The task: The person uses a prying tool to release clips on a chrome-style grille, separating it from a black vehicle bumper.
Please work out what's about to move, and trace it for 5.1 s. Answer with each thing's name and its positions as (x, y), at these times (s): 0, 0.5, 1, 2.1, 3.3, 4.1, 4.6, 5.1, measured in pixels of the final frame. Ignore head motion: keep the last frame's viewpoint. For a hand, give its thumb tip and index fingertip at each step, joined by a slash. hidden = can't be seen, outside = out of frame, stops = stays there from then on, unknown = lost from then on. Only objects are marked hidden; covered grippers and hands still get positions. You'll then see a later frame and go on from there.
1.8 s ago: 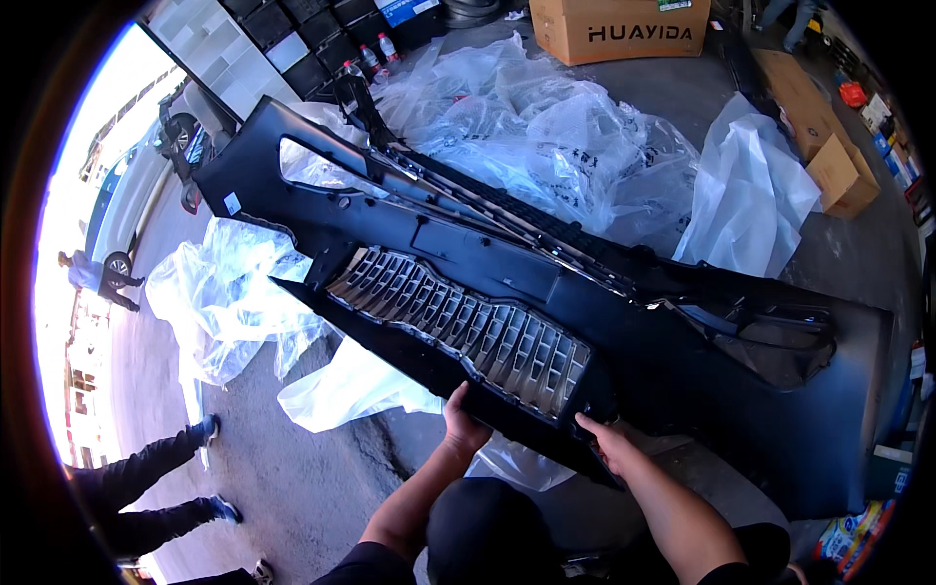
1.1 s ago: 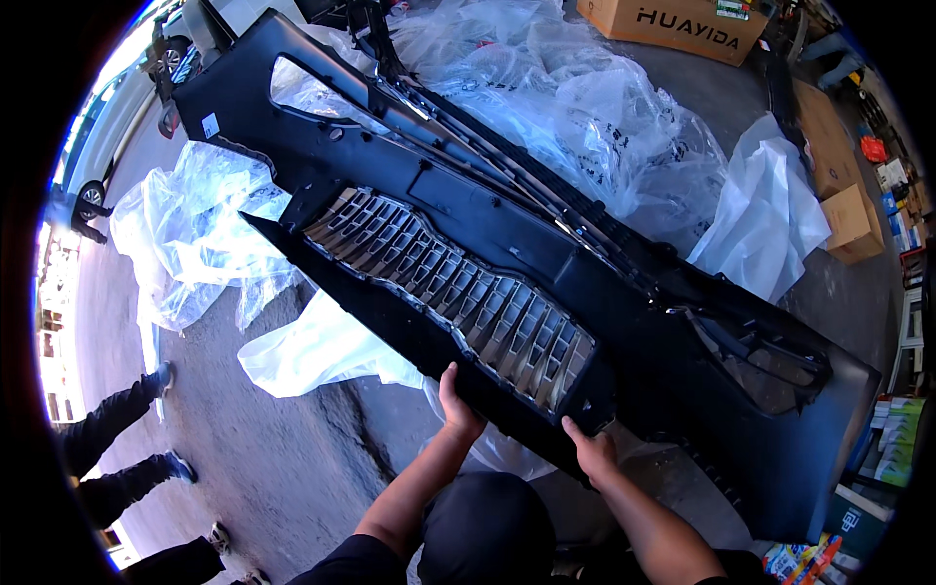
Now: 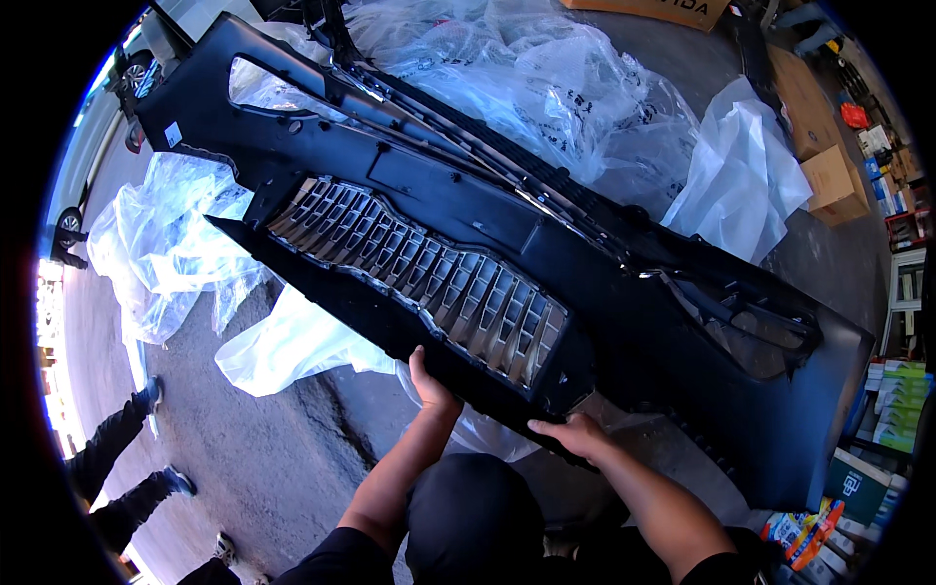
black bumper with chrome grille: (442, 224) (458, 230) (468, 234) (461, 232) (457, 234) (447, 229) stops
small metal screw: hidden hidden (639, 438) (555, 421) (538, 405) stops
right hand: (535, 424)/(559, 435) (615, 444)/(613, 458) (636, 446)/(645, 442) (560, 425)/(562, 417) (543, 409)/(543, 405) (546, 407)/(547, 404) stops

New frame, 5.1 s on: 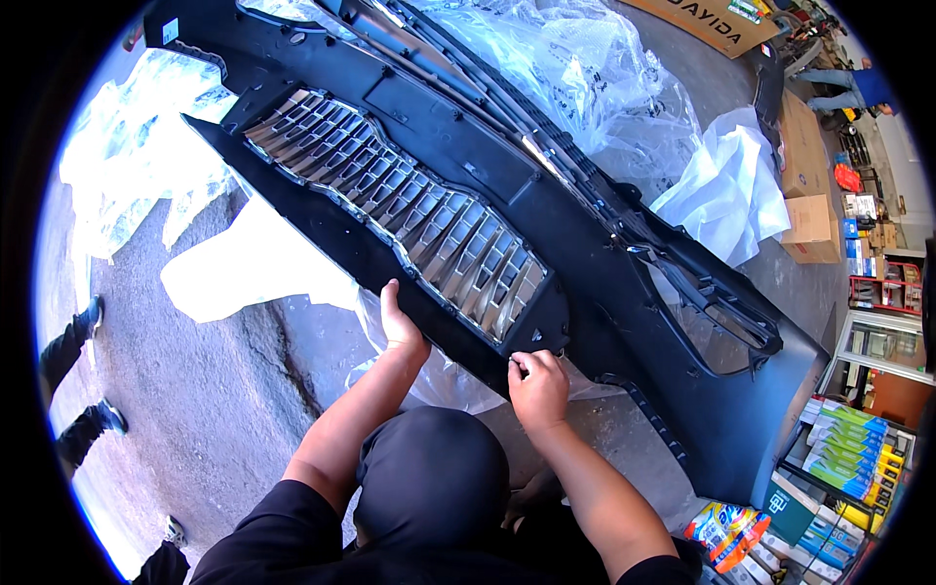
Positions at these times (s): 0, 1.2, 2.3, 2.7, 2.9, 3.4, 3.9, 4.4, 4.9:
red-handled screwdriver: hidden hidden (660, 444) (583, 410) (585, 407) (581, 400) (578, 405) (557, 410) (560, 401)
right hand: (514, 362)/(518, 359) (476, 500)/(472, 485) (712, 461)/(736, 437) (602, 431)/(631, 419) (603, 427)/(634, 416) (599, 418)/(628, 406) (594, 429)/(621, 419) (560, 441)/(577, 429) (555, 432)/(582, 397)

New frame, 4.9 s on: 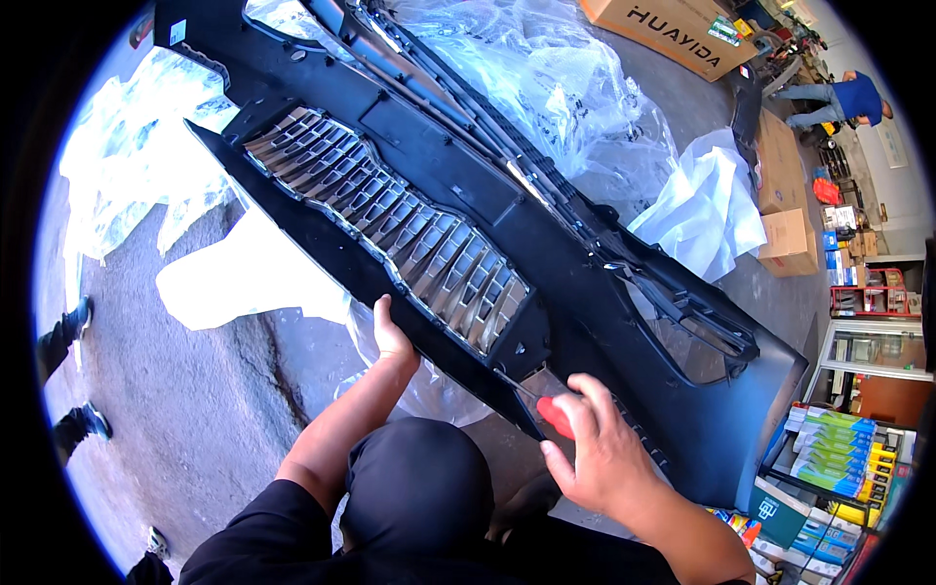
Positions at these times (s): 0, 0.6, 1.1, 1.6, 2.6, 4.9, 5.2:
red-handled screwdriver: (543, 404) (547, 397) (544, 407) (537, 397) (550, 407) (578, 426) (587, 424)
right hand: (539, 432)/(563, 399) (555, 420)/(579, 391) (556, 438)/(565, 414) (559, 426)/(545, 403) (543, 418)/(556, 409) (578, 428)/(584, 423) (579, 422)/(581, 421)

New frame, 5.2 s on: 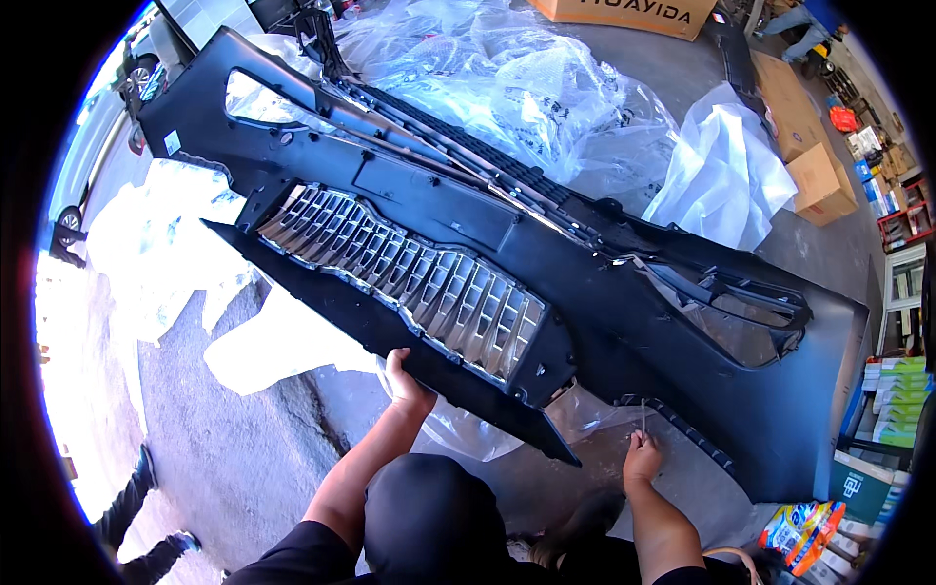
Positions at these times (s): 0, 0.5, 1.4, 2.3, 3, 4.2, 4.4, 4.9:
black bumper with chrome grille: (436, 227) (428, 225) (420, 222) (414, 223) (407, 220) (401, 217) (403, 217) (409, 216)
red-handled screwdriver: (643, 436) (637, 458) (487, 338) (484, 344) (465, 349) (479, 345) (487, 328) (532, 368)
left hand: (404, 350)/(421, 343) (412, 348)/(430, 344) (422, 347)/(440, 345) (428, 350)/(447, 348) stops
right hand: (635, 435)/(637, 434) (631, 458)/(633, 455) (472, 357)/(475, 354) (472, 358)/(475, 353) (471, 359)/(477, 353) (474, 354)/(481, 349) (486, 351)/(493, 338) (555, 385)/(542, 361)

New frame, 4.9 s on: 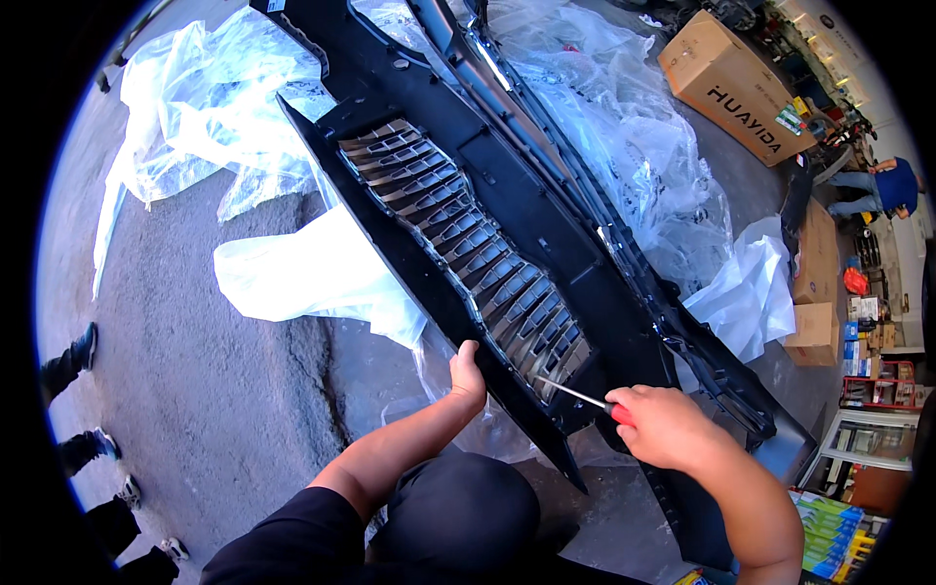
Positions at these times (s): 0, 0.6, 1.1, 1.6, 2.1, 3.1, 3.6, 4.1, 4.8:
red-handled screwdriver: (608, 408) (573, 400) (570, 395) (572, 398) (567, 399) (569, 397) (571, 398) (556, 389) (548, 394)
right hand: (626, 428)/(617, 405) (589, 416)/(584, 403) (588, 410)/(584, 402) (590, 418)/(586, 405) (584, 416)/(577, 401) (589, 417)/(584, 405) (591, 419)/(588, 407) (573, 411)/(572, 382) (570, 410)/(569, 395)

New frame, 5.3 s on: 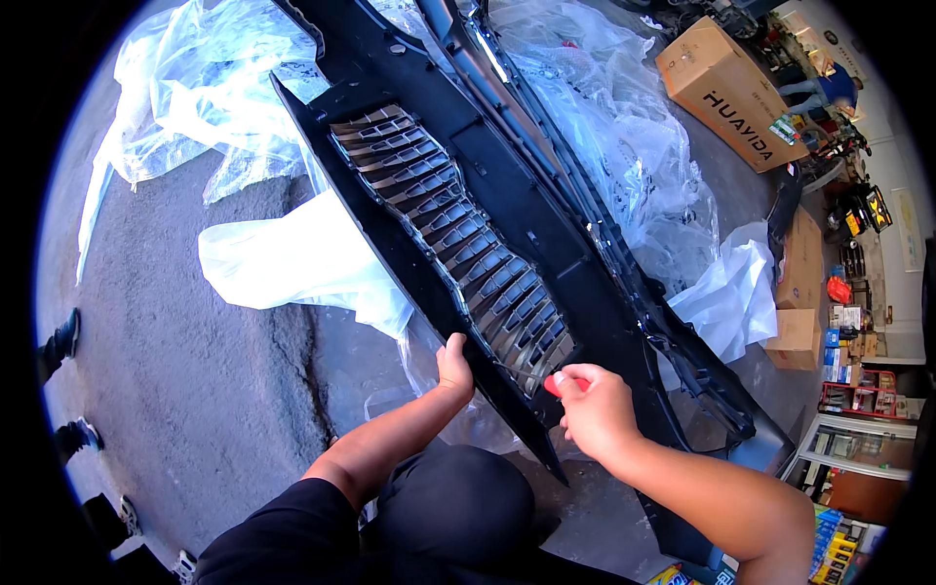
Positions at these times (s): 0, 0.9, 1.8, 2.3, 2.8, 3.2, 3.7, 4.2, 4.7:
black bumper with chrome grille: (491, 196) (489, 195) (491, 198) (494, 199) (496, 201) (494, 200) (494, 200) (497, 199) (533, 241)
red-handled screwdriver: (553, 385) (545, 399) (538, 411) (526, 398) (528, 394) (534, 400) (532, 402) (541, 414) (590, 506)
right hand: (555, 377)/(560, 375) (544, 401)/(550, 388) (534, 401)/(530, 402) (541, 416)/(537, 398) (542, 416)/(545, 405) (533, 397)/(535, 394) (538, 425)/(541, 415) (538, 424)/(540, 407) (589, 501)/(591, 497)

